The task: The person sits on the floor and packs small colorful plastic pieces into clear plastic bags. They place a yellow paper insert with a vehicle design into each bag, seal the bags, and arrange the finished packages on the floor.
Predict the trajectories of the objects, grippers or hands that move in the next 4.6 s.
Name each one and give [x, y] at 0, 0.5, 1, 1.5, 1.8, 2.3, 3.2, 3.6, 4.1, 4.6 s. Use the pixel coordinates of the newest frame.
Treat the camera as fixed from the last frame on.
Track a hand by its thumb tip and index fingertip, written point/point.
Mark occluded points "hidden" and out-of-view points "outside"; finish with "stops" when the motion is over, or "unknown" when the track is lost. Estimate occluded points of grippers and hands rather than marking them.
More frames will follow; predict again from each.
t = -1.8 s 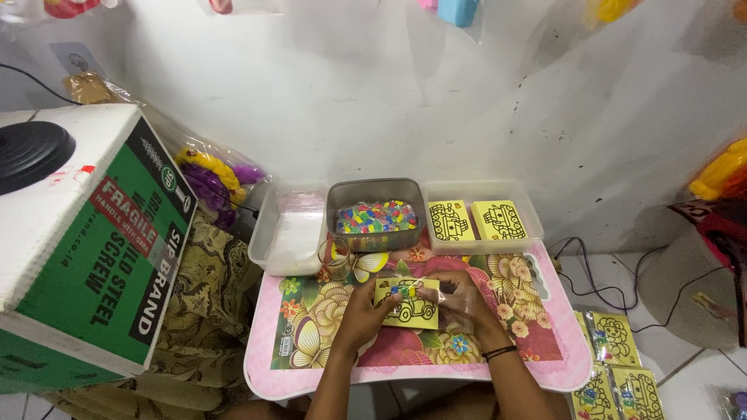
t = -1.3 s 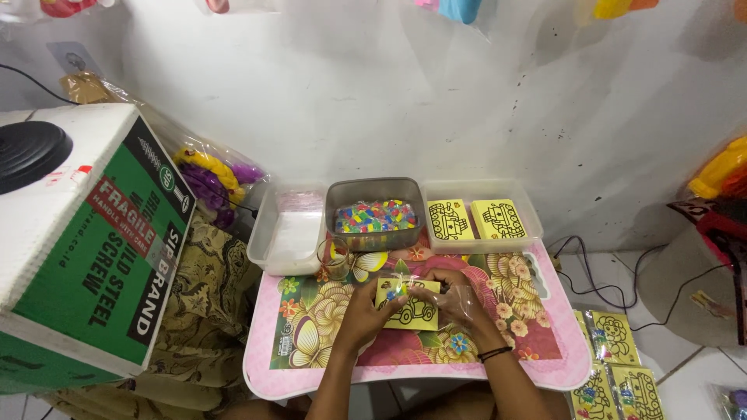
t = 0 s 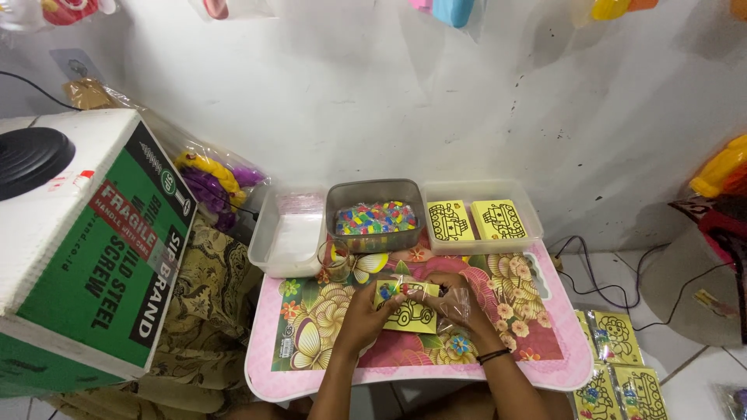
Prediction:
clear bag with yellow car card and colorful pieces: [407, 306] [394, 294] [398, 293] [397, 295] [397, 294] [397, 295] [396, 292] [396, 291] [395, 292] [400, 298]
left hand: [403, 299]/[402, 291] [387, 289]/[386, 282] [391, 287]/[388, 284] [392, 289]/[389, 283] [395, 291]/[389, 286] [393, 290]/[390, 286] stops
right hand: [410, 296]/[417, 288] [484, 262]/[464, 283] [450, 268]/[451, 278] [461, 259]/[454, 277] [470, 257]/[457, 276] [471, 257]/[457, 276] [467, 250]/[454, 268] [468, 252]/[454, 270] [436, 228]/[432, 218] [360, 264]/[351, 261]

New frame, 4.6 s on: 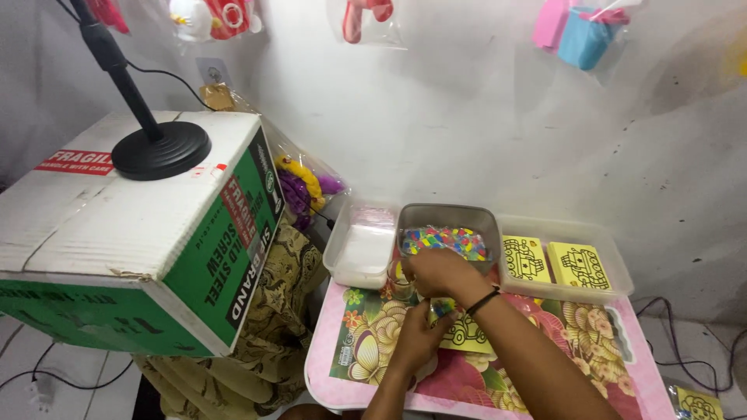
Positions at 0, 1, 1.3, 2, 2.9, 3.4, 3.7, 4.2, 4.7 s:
clear bag with yellow car card and colorful pieces: [462, 329] [461, 327] [458, 326] [447, 317] stops
left hand: [453, 317]/[450, 308] [455, 317]/[454, 310] [453, 318]/[450, 313] [435, 308]/[434, 305] [435, 304]/[427, 306] [435, 305]/[430, 304] stops
right hand: [426, 286]/[416, 282] [440, 263]/[435, 260] [551, 271]/[552, 270] [537, 331]/[536, 328] [539, 349]/[540, 343] [535, 340]/[539, 337] [529, 332]/[526, 325] [479, 336]/[475, 327] [476, 329]/[469, 315]

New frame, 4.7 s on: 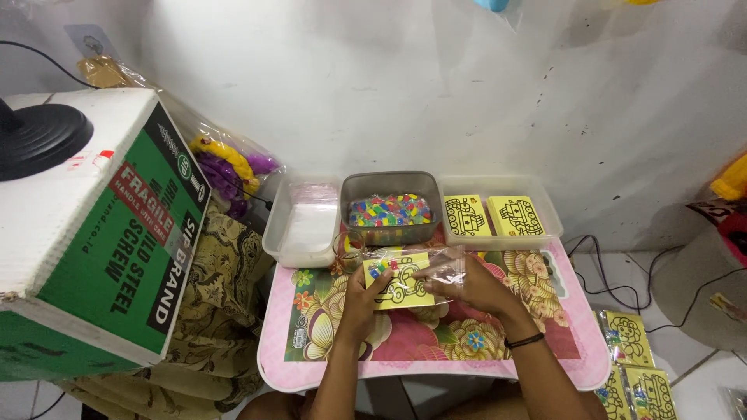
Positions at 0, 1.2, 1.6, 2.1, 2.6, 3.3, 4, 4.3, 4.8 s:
clear bag with yellow car card and colorful pieces: [399, 281] [401, 282] [401, 281] [399, 276] [419, 271] [432, 309] stops
left hand: [389, 270]/[385, 271] [392, 271]/[386, 272] [392, 270]/[386, 272] [388, 268]/[383, 269] [391, 275]/[394, 267] [404, 285]/[392, 262] [403, 281]/[404, 271] [402, 280]/[404, 282] [400, 279]/[406, 285]
right hand: [424, 286]/[417, 274] [425, 287]/[427, 247] [413, 288]/[413, 282] [442, 301]/[455, 237] [450, 269]/[482, 229] [447, 282]/[456, 245] [443, 288]/[443, 276] [441, 289]/[442, 279] [443, 287]/[443, 271]

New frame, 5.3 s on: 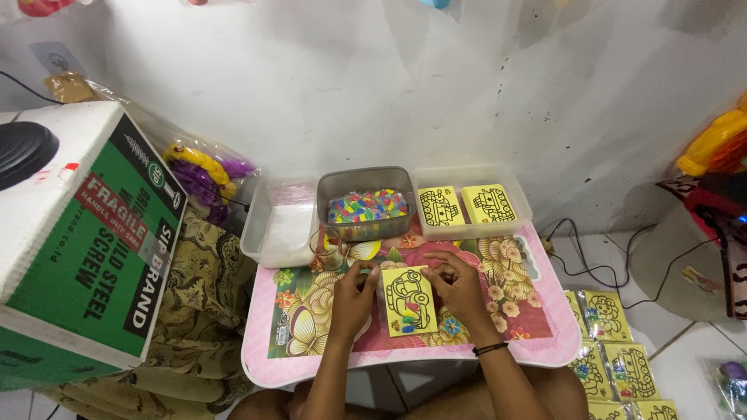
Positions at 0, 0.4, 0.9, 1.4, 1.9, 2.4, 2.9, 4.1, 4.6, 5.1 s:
clear bag with yellow car card and colorful pieces: [410, 300] [416, 293] [414, 305] [416, 295] [403, 291] [404, 289] [408, 290] [414, 305] [420, 301] [456, 281]
left hand: [376, 273]/[381, 272] [377, 274]/[380, 268] [384, 278]/[384, 265] [399, 289]/[400, 278] [388, 289]/[396, 274] [403, 287]/[397, 263] [401, 288]/[395, 261] [391, 292]/[393, 264] [393, 290]/[388, 266] [381, 284]/[386, 276]
right hand: [423, 272]/[424, 257] [432, 265]/[430, 255] [424, 274]/[424, 263] [428, 269]/[428, 262] [412, 283]/[403, 262] [405, 286]/[402, 265] [411, 281]/[408, 259] [421, 282]/[426, 254] [427, 284]/[434, 247] [470, 265]/[480, 243]

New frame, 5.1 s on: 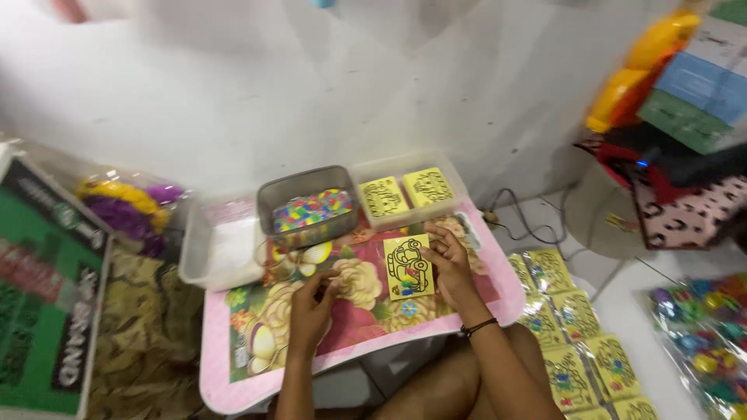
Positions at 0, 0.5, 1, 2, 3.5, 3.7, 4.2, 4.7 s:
clear bag with yellow car card and colorful pieces: [409, 267] [565, 268] [588, 278] [561, 262] [558, 270] stops
left hand: [337, 285]/[341, 275] [339, 286]/[341, 281] [342, 289]/[343, 281] [313, 300]/[318, 299] [342, 282]/[346, 277] [337, 282]/[343, 275] [317, 265]/[330, 264] [241, 249]/[243, 239]
right hand: [419, 249]/[425, 226] [587, 258]/[593, 243] [601, 266]/[610, 253] [526, 263]/[529, 250] [400, 235]/[406, 238] [366, 261]/[372, 263] [367, 255]/[387, 263] [376, 256]/[391, 265]

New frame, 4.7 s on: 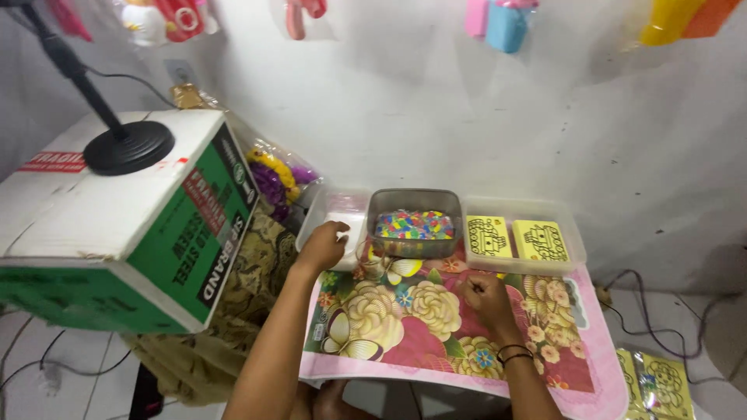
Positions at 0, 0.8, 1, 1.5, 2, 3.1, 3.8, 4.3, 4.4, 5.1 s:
empty clear plastic bag: [342, 228] [347, 229] [347, 227] [369, 173] [470, 264] [455, 290] stops
left hand: [344, 239]/[347, 231] [346, 246]/[333, 243] [347, 243]/[336, 241] [351, 193]/[352, 188] [435, 278]/[439, 285] [430, 299]/[426, 274] [423, 289]/[423, 294] [421, 287]/[418, 301] stops
right hand: [460, 288]/[473, 302] [467, 284]/[480, 302] [467, 283]/[478, 300] [468, 281]/[478, 298] [494, 273]/[487, 288] [482, 283]/[480, 276] [478, 281]/[477, 281] [487, 279]/[485, 282] [492, 279]/[486, 281] [498, 284]/[476, 266]

